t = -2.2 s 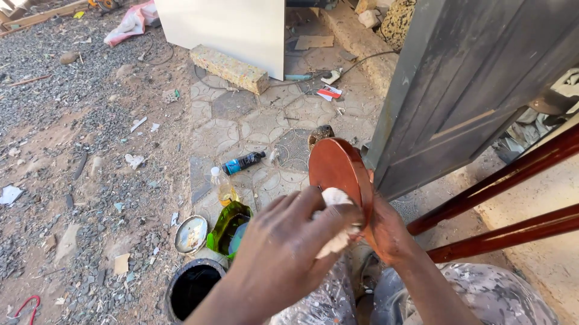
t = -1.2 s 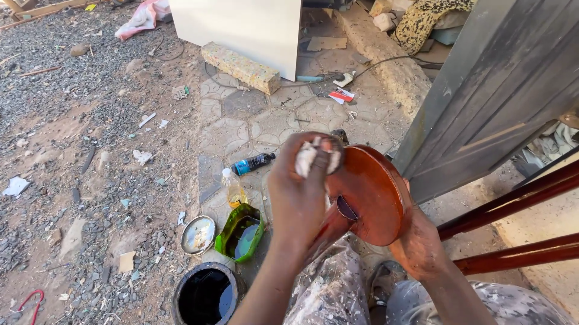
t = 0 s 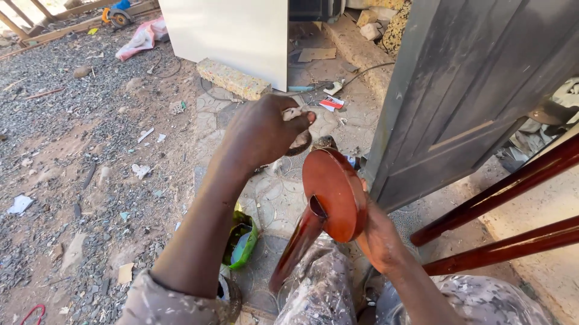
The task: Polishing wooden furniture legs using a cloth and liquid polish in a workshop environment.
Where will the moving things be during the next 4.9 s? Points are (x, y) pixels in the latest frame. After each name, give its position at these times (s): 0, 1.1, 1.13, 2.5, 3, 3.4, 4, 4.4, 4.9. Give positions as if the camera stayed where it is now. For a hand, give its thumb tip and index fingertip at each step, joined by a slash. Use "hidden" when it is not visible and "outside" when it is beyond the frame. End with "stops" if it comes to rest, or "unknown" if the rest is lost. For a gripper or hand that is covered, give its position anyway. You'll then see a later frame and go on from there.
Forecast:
red-brown wooden leg with round disc: (323, 206) (332, 210) (333, 209) (331, 200) (343, 196) (339, 202) (320, 195) (318, 203) (319, 194)
white polishing cloth: (297, 128) (315, 166) (320, 163) (279, 235) (283, 215) (267, 267) (260, 270) (280, 239) (275, 247)
left hand: (310, 121)/(297, 112) (338, 163)/(330, 149) (343, 158)/(334, 148) (280, 220)/(279, 217) (289, 213)/(289, 208) (271, 257)/(272, 255) (265, 258)/(266, 260) (289, 233)/(287, 226) (280, 241)/(281, 237)
right hand: (363, 193)/(340, 185) (364, 189)/(339, 176) (364, 189)/(340, 176) (369, 193)/(357, 174) (385, 189)/(371, 181) (388, 184)/(372, 176) (353, 195)/(339, 178) (356, 199)/(333, 186) (351, 194)/(333, 176)

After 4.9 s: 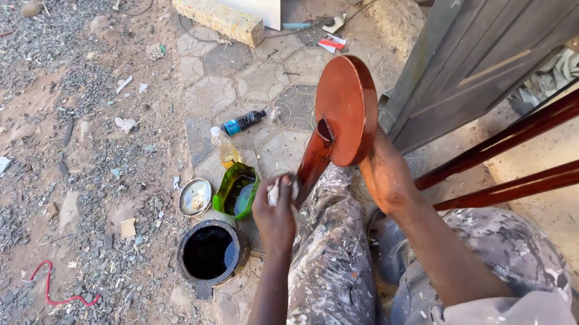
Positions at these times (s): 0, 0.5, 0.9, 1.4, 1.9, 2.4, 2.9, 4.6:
red-brown wooden leg with round disc: (333, 131) (326, 130) (333, 128) (315, 135) (320, 141) (311, 89) (328, 136) (287, 87)
white polishing cloth: (282, 190) (264, 227) (292, 178) (248, 235) (246, 178) (380, 126) (243, 107) (242, 267)
left hand: (288, 184)/(287, 181) (263, 219)/(265, 223) (299, 187)/(303, 173) (258, 230)/(242, 210) (245, 162)/(250, 153) (364, 130)/(382, 102) (251, 87)/(245, 88) (250, 259)/(239, 249)
right hand: (371, 129)/(348, 112) (367, 132)/(346, 118) (359, 131)/(336, 114) (370, 130)/(340, 110) (365, 131)/(340, 124) (360, 138)/(342, 136) (376, 124)/(350, 114) (314, 64)/(289, 45)

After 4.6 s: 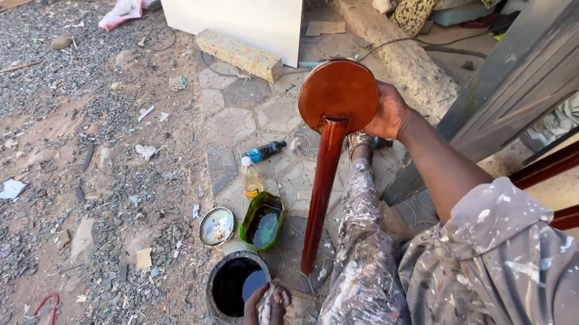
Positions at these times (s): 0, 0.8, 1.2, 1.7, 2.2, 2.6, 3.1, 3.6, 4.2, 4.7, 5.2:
red-brown wooden leg with round disc: (335, 122) (346, 126) (344, 124) (336, 127) (326, 127) (322, 135) (327, 134) stops
white polishing cloth: (271, 302) (285, 287) (284, 288) (283, 288) (318, 215) (305, 276) (280, 234) (305, 270) (300, 253) (301, 247) (282, 241)
left hand: (280, 294)/(266, 283) (290, 283)/(284, 275) (289, 282)/(284, 274) (290, 280)/(285, 274) (325, 227)/(326, 212) (308, 279)/(304, 263) (293, 230)/(281, 220) (309, 276)/(314, 256) (304, 246)/(296, 243) (290, 235)/(297, 229) (274, 230)/(269, 215)
right hand: (366, 102)/(335, 84) (373, 85)/(348, 83) (371, 87)/(348, 89) (367, 88)/(347, 95) (360, 91)/(336, 100) (358, 89)/(333, 96) (360, 90)/(335, 98) (365, 94)/(341, 99) stops

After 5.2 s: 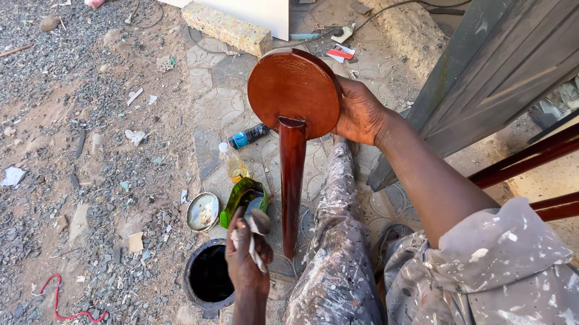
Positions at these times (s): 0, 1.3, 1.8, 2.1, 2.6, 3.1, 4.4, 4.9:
red-brown wooden leg with round disc: (292, 122) (292, 123) (290, 105) (298, 105) (297, 101) (297, 102) (267, 107) (287, 111)
white polishing cloth: (252, 235) (240, 210) (246, 210) (254, 211) (265, 122) (255, 91) (289, 122) (270, 125)
left hand: (241, 225)/(240, 208) (246, 211)/(238, 206) (249, 208)/(242, 209) (248, 200)/(256, 205) (275, 120)/(256, 109) (274, 96)/(273, 78) (295, 134)/(287, 111) (287, 133)/(277, 109)
right hand: (329, 77)/(307, 83) (324, 83)/(310, 83) (325, 63)/(305, 74) (334, 64)/(315, 72) (328, 70)/(314, 75) (318, 82)/(315, 90) (313, 92)/(290, 102) (320, 94)/(294, 103)

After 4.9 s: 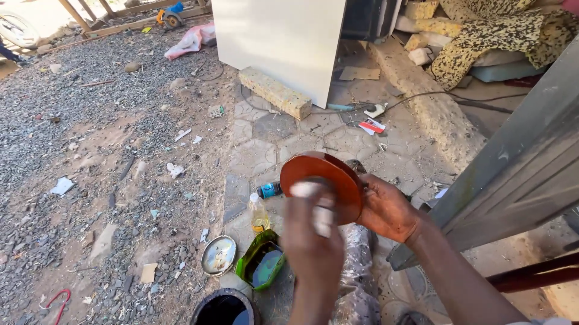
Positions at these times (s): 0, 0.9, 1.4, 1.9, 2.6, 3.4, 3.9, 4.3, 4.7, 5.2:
red-brown wooden leg with round disc: (327, 185) (330, 198) (333, 206) (334, 206) (332, 207) (330, 210) (324, 211) (325, 213) (328, 214) (330, 212)
white polishing cloth: (316, 203) (367, 215) (281, 191) (292, 192) (295, 231) (347, 256) (330, 265) (334, 280) (338, 267) (347, 267)
left hand: (330, 212)/(326, 190) (374, 231)/(378, 206) (285, 182)/(282, 177) (304, 201)/(306, 184) (307, 249)/(305, 227) (346, 245)/(339, 251) (344, 270)/(335, 254) (332, 271)/(329, 259) (337, 254)/(339, 253) (356, 263)/(353, 253)
right hand: (362, 176)/(335, 179) (378, 182)/(369, 176) (378, 173)/(369, 177) (377, 172)/(365, 176) (376, 174)/(367, 183) (375, 180)/(358, 182) (369, 185)/(348, 189) (371, 190)/(343, 190) (374, 190)/(346, 192) (374, 191)/(345, 195)

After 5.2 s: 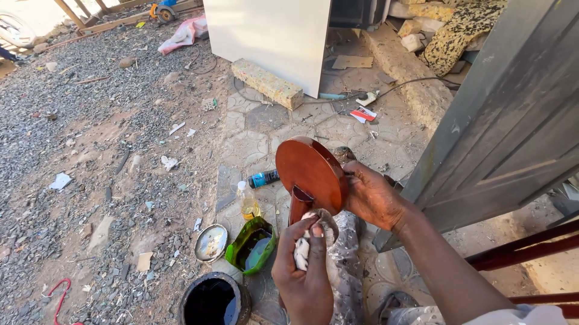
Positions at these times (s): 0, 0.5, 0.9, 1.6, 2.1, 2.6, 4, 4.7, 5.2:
red-brown wooden leg with round disc: (305, 190) (304, 193) (295, 198) (269, 215) (258, 224) (255, 234) (338, 13) outside outside
white polishing cloth: (313, 237) (229, 201) (246, 212) (227, 233) (217, 251) (214, 260) (245, 77) outside outside
left hand: (321, 233)/(319, 224) (241, 194)/(234, 182) (245, 204)/(249, 194) (224, 223)/(217, 215) (209, 237)/(214, 230) (203, 249)/(217, 237) (221, 58)/(240, 41) outside outside
right hand: (345, 168)/(319, 173) (345, 162)/(324, 171) (334, 163)/(313, 169) (303, 173)/(283, 174) (295, 169)/(271, 186) (310, 197)/(289, 214) (571, 104)/(462, 84) unknown

